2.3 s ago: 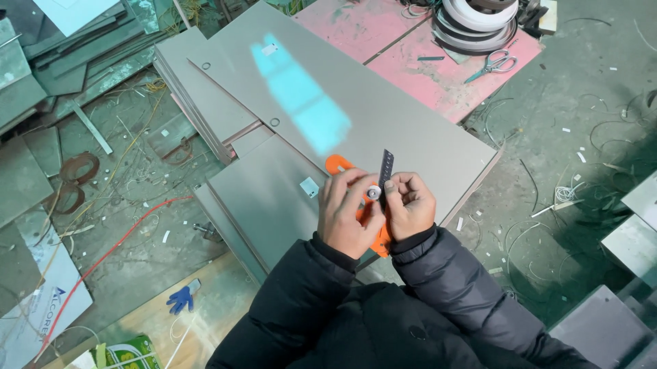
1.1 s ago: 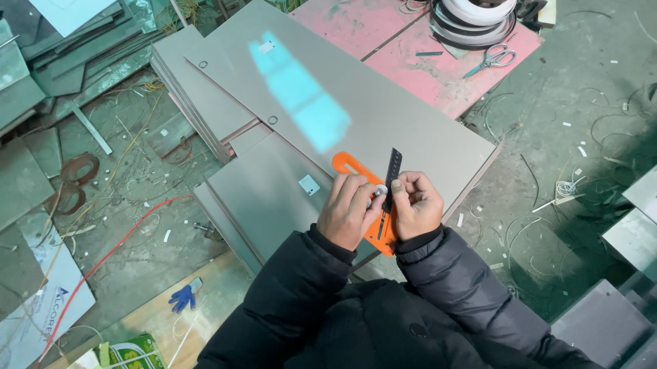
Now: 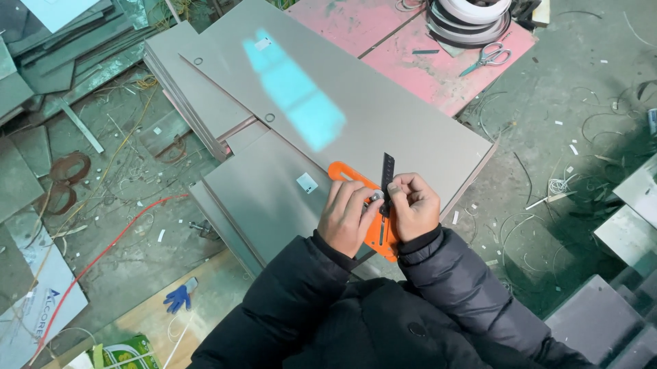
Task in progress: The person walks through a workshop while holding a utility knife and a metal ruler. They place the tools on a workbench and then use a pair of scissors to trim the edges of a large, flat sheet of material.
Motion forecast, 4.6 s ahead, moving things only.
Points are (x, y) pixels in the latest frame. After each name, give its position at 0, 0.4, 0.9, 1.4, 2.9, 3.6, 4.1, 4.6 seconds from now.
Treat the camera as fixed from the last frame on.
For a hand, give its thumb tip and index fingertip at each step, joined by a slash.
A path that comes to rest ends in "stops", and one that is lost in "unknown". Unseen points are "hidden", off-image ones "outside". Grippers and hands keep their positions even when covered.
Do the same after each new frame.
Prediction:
orange edge trimmer with black blade: (376, 213) (376, 213) (362, 187) (364, 186) (389, 185) (373, 187) stops
left hand: (381, 198)/(373, 192) (383, 200)/(373, 193) (363, 175)/(351, 171) (369, 187)/(353, 172) (394, 208)/(375, 179) (380, 204)/(362, 188) (380, 211)/(363, 186) (380, 213)/(366, 183)
right hand: (394, 184)/(391, 187) (395, 185)/(391, 187) (381, 191)/(372, 177) (382, 195)/(374, 184) (409, 203)/(398, 184) (388, 208)/(410, 185) (391, 203)/(394, 196) (392, 205)/(394, 201)

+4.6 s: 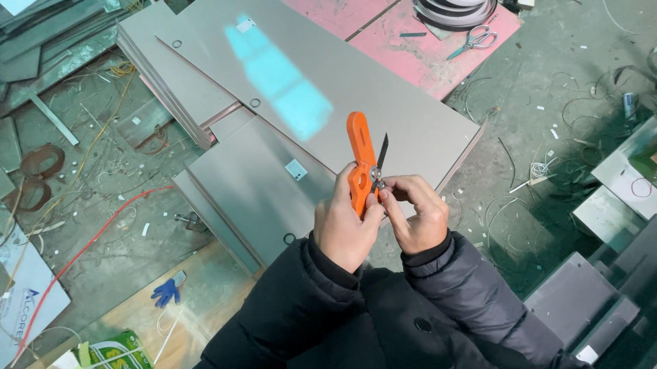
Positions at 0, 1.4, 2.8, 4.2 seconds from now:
orange edge trimmer with black blade: (364, 172) (353, 183) (356, 178) (356, 184)
left hand: (371, 197)/(356, 168) (364, 196)/(349, 179) (362, 194)/(351, 176) (361, 195)/(355, 182)
right hand: (382, 189)/(385, 185) (381, 190)/(384, 196) (368, 185)/(370, 173) (382, 173)/(382, 180)

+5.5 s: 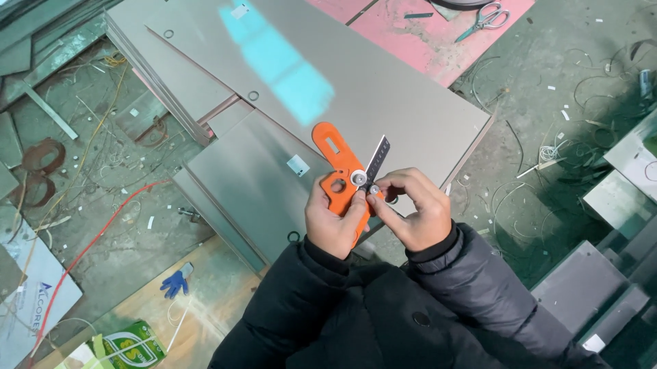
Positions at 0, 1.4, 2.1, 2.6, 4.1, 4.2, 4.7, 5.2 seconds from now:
orange edge trimmer with black blade: (347, 180) (349, 180) (352, 183) (360, 186) (358, 188) (358, 188) (362, 188) (364, 189)
left hand: (360, 194)/(344, 176) (362, 199)/(346, 175) (362, 200)/(343, 182) (370, 203)/(352, 185) (366, 207)/(350, 188) (367, 208)/(351, 189) (366, 207)/(354, 189) (369, 207)/(358, 191)
right hand: (370, 190)/(377, 188) (375, 189)/(380, 188) (373, 191)/(382, 193) (380, 195)/(386, 193) (382, 203)/(388, 203) stops

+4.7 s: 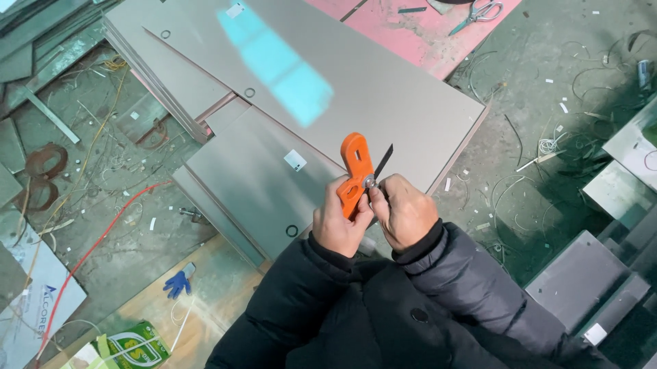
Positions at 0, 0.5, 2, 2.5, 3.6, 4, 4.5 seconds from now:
orange edge trimmer with black blade: (357, 178) (360, 180) (372, 182) (369, 181) (367, 190) (362, 199) (367, 207)
left hand: (362, 197)/(349, 179) (365, 197)/(354, 181) (361, 180)/(359, 176) (362, 178)/(361, 167) (358, 179)/(354, 173) (354, 193)/(349, 186) (359, 198)/(354, 189)
right hand: (375, 190)/(383, 197) (376, 189)/(384, 197) (371, 199)/(360, 180) (366, 197)/(353, 186) (370, 205)/(361, 189) (373, 208)/(366, 214) (368, 212)/(364, 223)

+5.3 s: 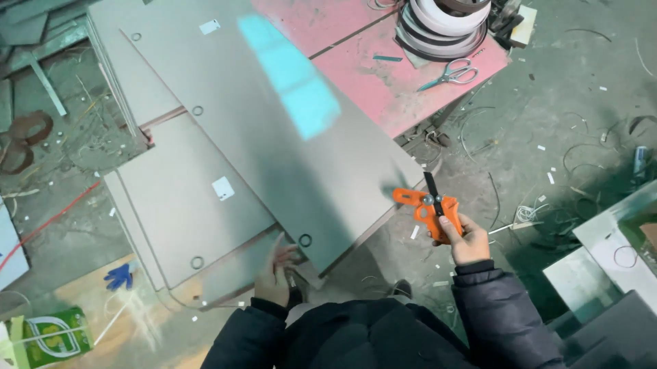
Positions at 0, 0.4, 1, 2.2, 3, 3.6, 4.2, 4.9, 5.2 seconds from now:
orange edge trimmer with black blade: (432, 210) (528, 171) (559, 98) (496, 1) outside stops
metal scissors: (450, 76) (450, 76) (450, 82) (486, 52) stops
thin ruler-like metal blade: (387, 58) (387, 58) (387, 58) (387, 58) (387, 58) (387, 58) (397, 92) (400, 113) (401, 115)
left hand: (282, 263)/(281, 235) (430, 217)/(432, 202) (439, 94)/(435, 94) (478, 85)/(468, 82) (398, 240)/(394, 247) (372, 268)/(370, 275) (371, 257)/(369, 262) (379, 254)/(377, 260) (378, 255)/(376, 261)
right hand: (442, 218)/(440, 214) (530, 186)/(521, 184) (567, 129)/(562, 130) (491, 23)/(483, 23) (444, 68)/(434, 56) (401, 113)/(396, 78) (411, 141)/(399, 105) (407, 129)/(402, 126) (408, 131)/(407, 129)

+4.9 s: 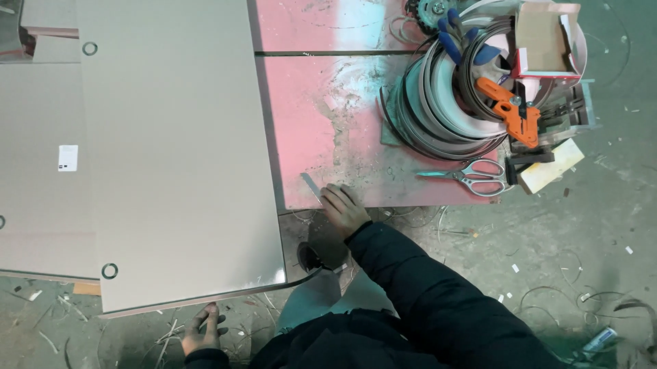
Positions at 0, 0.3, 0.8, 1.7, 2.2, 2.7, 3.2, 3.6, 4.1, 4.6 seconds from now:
thin ruler-like metal blade: (313, 188) (312, 190) (307, 194) (488, 188) stops
large long grey panel: (169, 77) (169, 77) (169, 77) (169, 77) (169, 77) (187, 73) (202, 70) (258, 66) (312, 66) (330, 75)
left hand: (214, 305)/(215, 307) (216, 304)/(216, 305) (217, 303)/(215, 305) (152, 312)/(161, 303) (97, 296)/(86, 298) (146, 226)/(121, 230) (177, 220)/(156, 235) (208, 216)/(184, 225) (242, 203)/(222, 210) (259, 208)/(238, 212)
right hand: (323, 203)/(320, 197) (324, 205)/(323, 202) (319, 202)/(317, 196) (475, 198)/(491, 177) (318, 189)/(319, 176) (275, 119)/(296, 128) (303, 121)/(310, 138) (349, 129)/(352, 142) (390, 135)/(392, 146) (409, 138)/(408, 145)

